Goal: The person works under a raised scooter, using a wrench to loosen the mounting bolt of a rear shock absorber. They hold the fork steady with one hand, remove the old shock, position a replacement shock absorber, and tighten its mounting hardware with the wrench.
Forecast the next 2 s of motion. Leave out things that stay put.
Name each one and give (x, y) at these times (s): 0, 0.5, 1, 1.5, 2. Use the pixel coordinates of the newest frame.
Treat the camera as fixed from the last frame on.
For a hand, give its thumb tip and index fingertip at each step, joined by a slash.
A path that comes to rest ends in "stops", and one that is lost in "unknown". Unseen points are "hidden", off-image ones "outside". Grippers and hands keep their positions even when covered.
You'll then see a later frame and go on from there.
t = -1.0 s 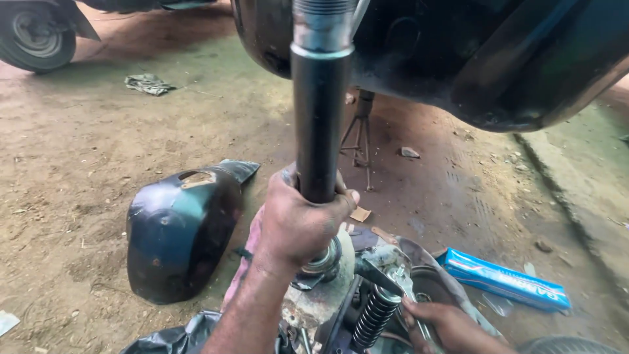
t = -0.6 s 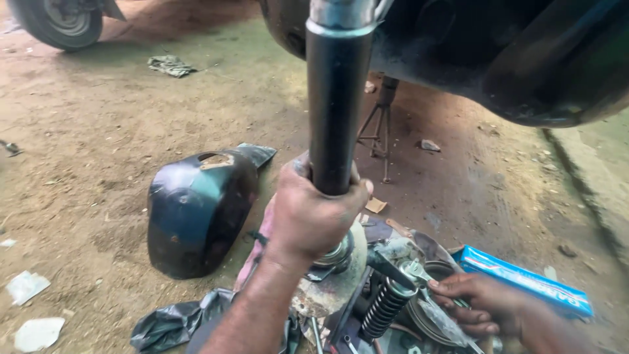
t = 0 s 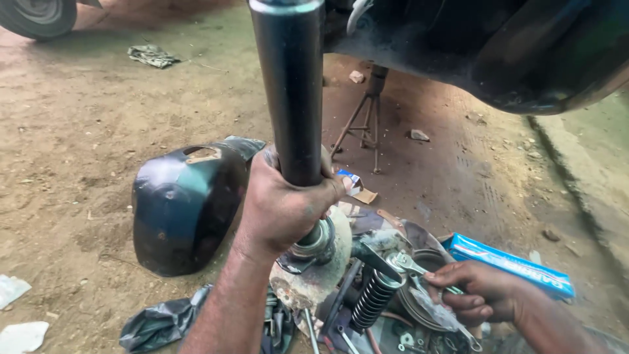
black steering fork with spring shock absorber: (302, 182) (304, 177) (311, 166) (295, 165) (286, 170)
silver adjustable wrench: (429, 276) (416, 282) (432, 285) (428, 274) (417, 282)
left hand: (342, 186)/(330, 180) (344, 166)/(329, 169) (347, 163)/(332, 164) (333, 159)/(325, 163) (321, 154)/(313, 164)
right hand: (431, 278)/(439, 298) (418, 273)/(414, 292) (429, 270)/(422, 302) (426, 270)/(445, 287) (404, 296)/(414, 291)

